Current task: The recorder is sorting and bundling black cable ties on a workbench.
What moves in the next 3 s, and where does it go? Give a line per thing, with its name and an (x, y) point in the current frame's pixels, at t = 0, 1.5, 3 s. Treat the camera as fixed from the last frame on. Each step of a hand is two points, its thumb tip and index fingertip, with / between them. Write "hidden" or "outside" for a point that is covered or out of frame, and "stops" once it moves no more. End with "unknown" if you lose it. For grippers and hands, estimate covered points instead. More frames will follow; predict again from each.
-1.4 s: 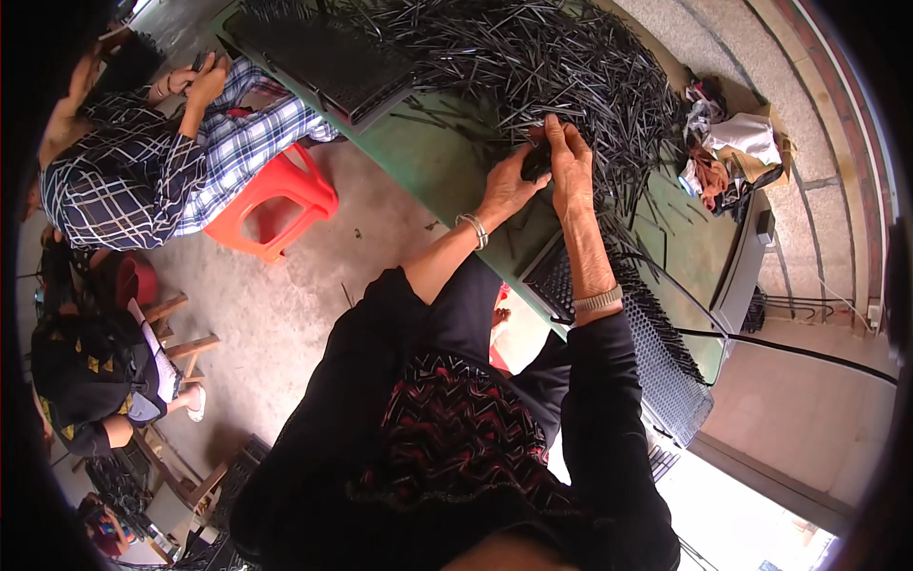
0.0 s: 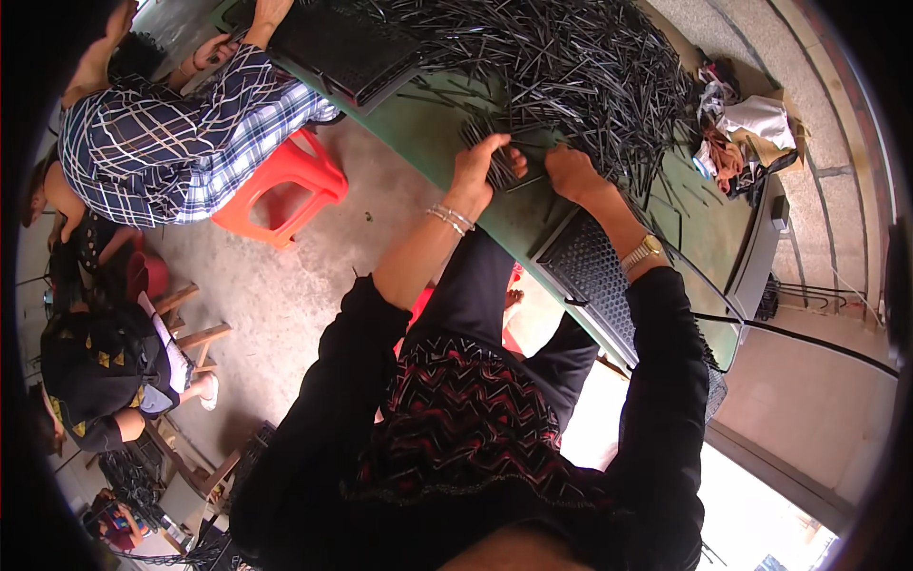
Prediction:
bundle of black cable ties: (494, 156) (506, 138) (585, 323)
left hand: (506, 135)/(509, 141) (519, 148)/(512, 128) (606, 321)/(608, 327)
right hand: (556, 174)/(556, 164) (530, 192)/(525, 182) (686, 286)/(687, 282)

